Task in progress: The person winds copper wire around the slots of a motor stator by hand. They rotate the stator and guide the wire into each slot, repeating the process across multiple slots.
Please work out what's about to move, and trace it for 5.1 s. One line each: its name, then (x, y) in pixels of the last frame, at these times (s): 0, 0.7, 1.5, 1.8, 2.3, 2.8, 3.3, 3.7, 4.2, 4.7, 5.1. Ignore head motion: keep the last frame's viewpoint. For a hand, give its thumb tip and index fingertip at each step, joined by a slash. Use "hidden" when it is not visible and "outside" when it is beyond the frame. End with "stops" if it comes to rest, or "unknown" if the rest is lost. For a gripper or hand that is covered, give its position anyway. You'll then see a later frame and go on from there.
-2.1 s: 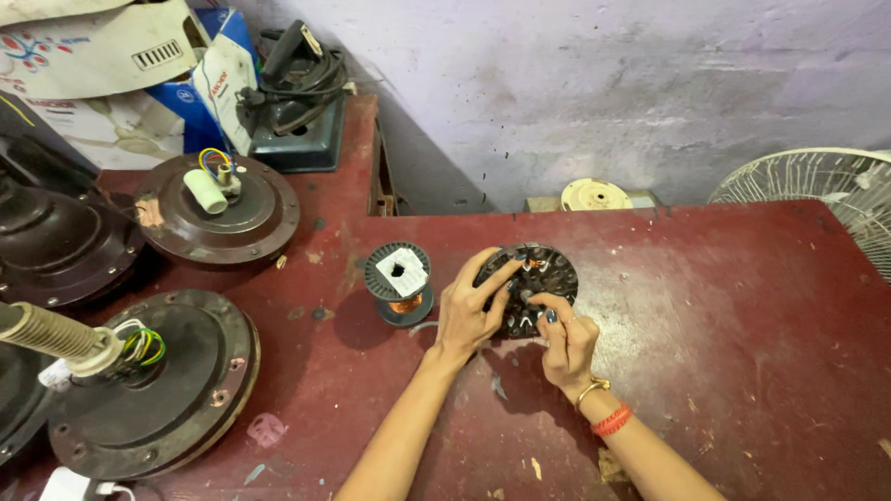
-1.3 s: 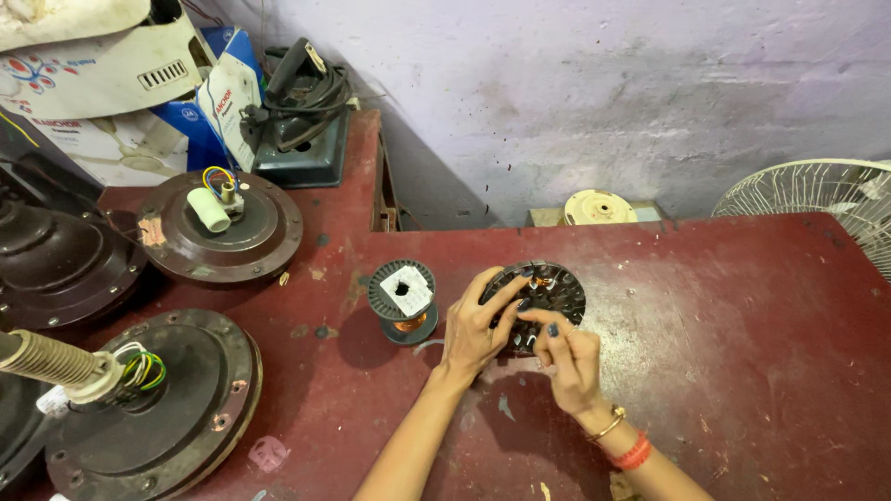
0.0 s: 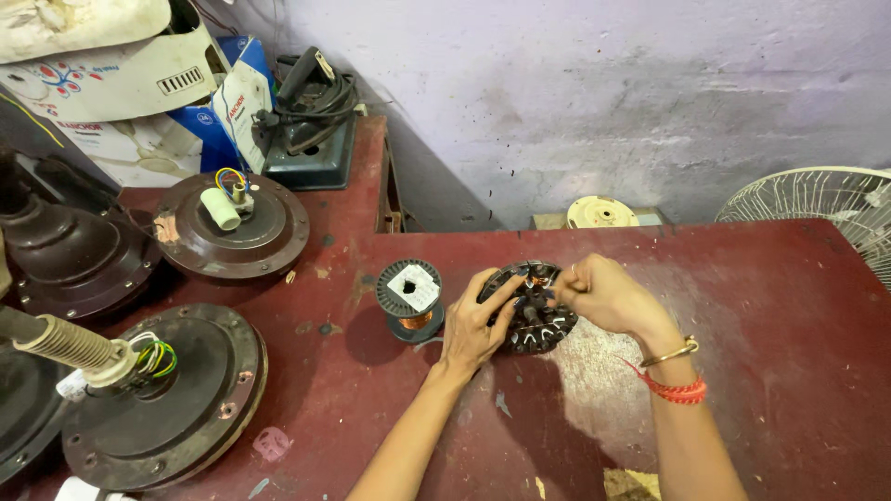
left hand: (515, 302)/(519, 276) (514, 306)/(521, 284) (513, 303)/(522, 282) (512, 303)/(521, 282) (515, 304)/(513, 278) (514, 305)/(518, 283) (515, 307)/(519, 284) (514, 307)/(504, 274) stops
right hand: (558, 294)/(556, 303) (566, 302)/(547, 308) (569, 272)/(555, 283) (565, 265)/(551, 274) (572, 274)/(554, 281) (576, 253)/(557, 260) (549, 254)/(527, 248) (529, 263)/(511, 252) (513, 287)/(492, 262) (516, 290)/(498, 264) (520, 290)/(516, 277)

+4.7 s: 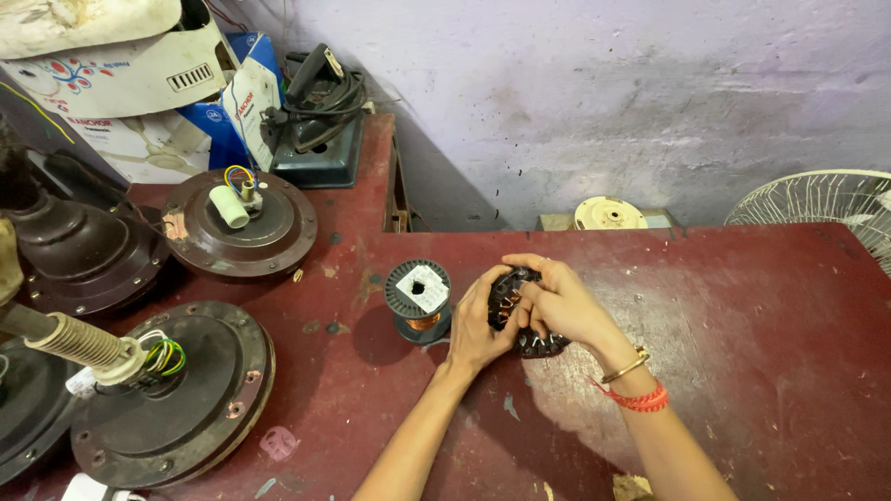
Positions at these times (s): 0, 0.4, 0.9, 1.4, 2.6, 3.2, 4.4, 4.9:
left hand: (517, 307)/(504, 268) (523, 304)/(506, 269) (523, 302)/(509, 265) (526, 302)/(511, 265) (523, 305)/(516, 275) (522, 305)/(530, 287) (517, 310)/(503, 264) (524, 315)/(505, 266)
right hand: (524, 289)/(505, 262) (528, 288)/(523, 275) (533, 293)/(522, 293) (533, 309)/(529, 318) (571, 298)/(568, 308) (580, 252)/(561, 264) (532, 280)/(517, 259) (514, 290)/(501, 269)

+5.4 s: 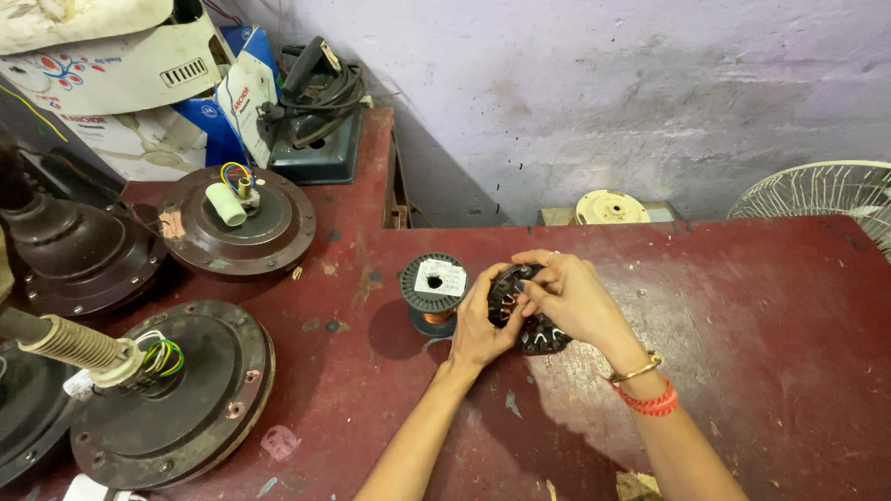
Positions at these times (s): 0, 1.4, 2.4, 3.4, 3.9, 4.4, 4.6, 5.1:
black round motor stator: (533, 308) (551, 305) (556, 301) (555, 300) (557, 302) (561, 300) (561, 300) (554, 299)
left hand: (524, 298)/(505, 265) (527, 303)/(510, 267) (512, 305)/(548, 286) (507, 318)/(548, 292) (511, 296)/(504, 253) (519, 297)/(518, 258) stops
right hand: (528, 284)/(515, 263) (581, 313)/(570, 306) (559, 317)/(549, 306) (548, 332)/(537, 336) (514, 381)/(497, 373) (501, 443)/(475, 415) (548, 347)/(535, 337) (546, 277)/(547, 266)

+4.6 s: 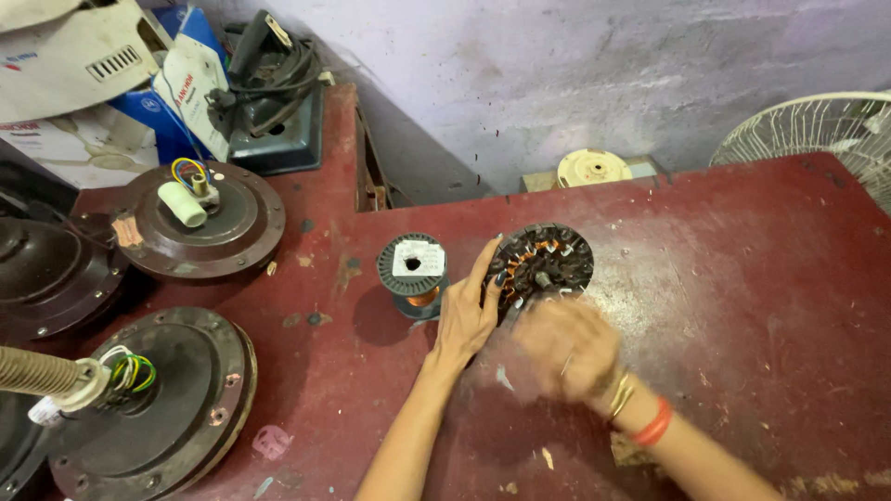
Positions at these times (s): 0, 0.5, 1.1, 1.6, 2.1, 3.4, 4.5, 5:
black round motor stator: (542, 273) (534, 272) (549, 272) (541, 272) (560, 263) (529, 277) (527, 277) (519, 279)
left hand: (501, 273)/(495, 235) (502, 277)/(494, 238) (514, 297)/(505, 256) (514, 293)/(506, 253) (474, 265)/(479, 268) (495, 264)/(488, 248) stops
right hand: (530, 323)/(516, 314) (525, 251)/(526, 238) (586, 241)/(578, 236) (530, 240)/(533, 227) (589, 218)/(581, 217) (579, 240)/(575, 230) (562, 244)/(545, 230) (537, 237)/(526, 228)

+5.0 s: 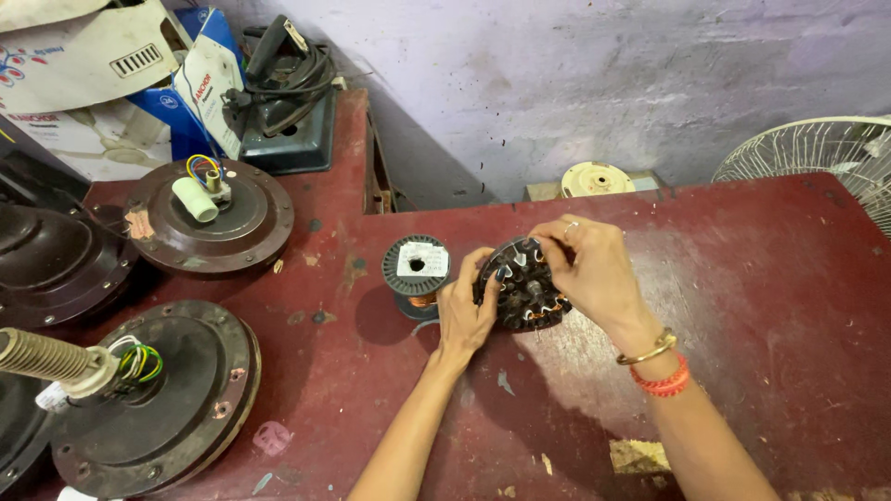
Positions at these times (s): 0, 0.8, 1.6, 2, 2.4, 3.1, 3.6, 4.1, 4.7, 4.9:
spool of copper wire: (418, 277) (418, 277) (424, 280) (377, 284) stops
left hand: (498, 270)/(491, 250) (511, 281)/(484, 247) (448, 288)/(448, 239) (402, 305)/(381, 230) (408, 296)/(370, 235) (395, 313)/(400, 236) (403, 301)/(388, 237) (401, 298)/(380, 232) (408, 297)/(360, 234) (395, 317)/(392, 237)
right hand: (545, 243)/(534, 234) (535, 229)/(521, 227) (533, 235)/(525, 234) stops

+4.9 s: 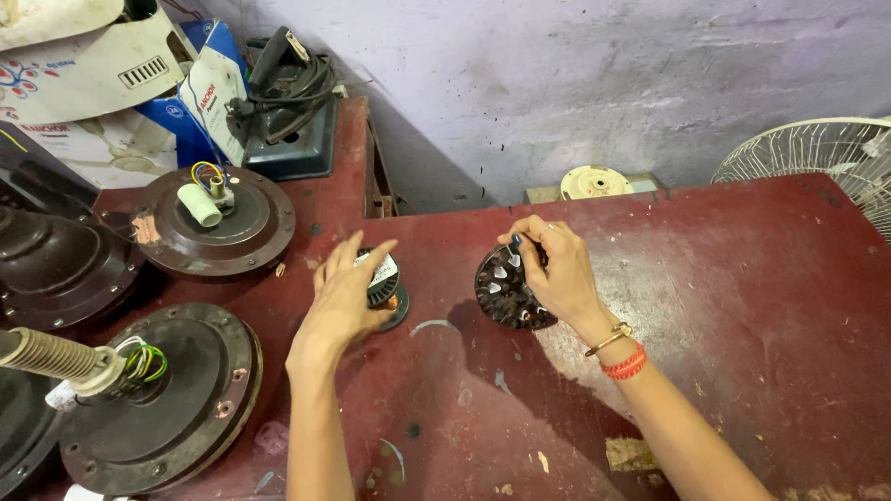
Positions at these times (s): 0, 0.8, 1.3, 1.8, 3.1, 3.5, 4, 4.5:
left hand: (391, 317)/(389, 239) (405, 295)/(372, 239) (410, 300)/(377, 246) (405, 303)/(381, 248) (477, 279)/(481, 259) (475, 275)/(477, 261) (483, 284)/(490, 263) (494, 298)/(515, 271)
right hand: (520, 237)/(517, 235) (522, 237)/(516, 236) (523, 238)/(517, 236) (523, 239)/(517, 237) (563, 210)/(553, 209) (544, 212)/(534, 220) (555, 231)/(551, 225) (556, 241)/(545, 231)

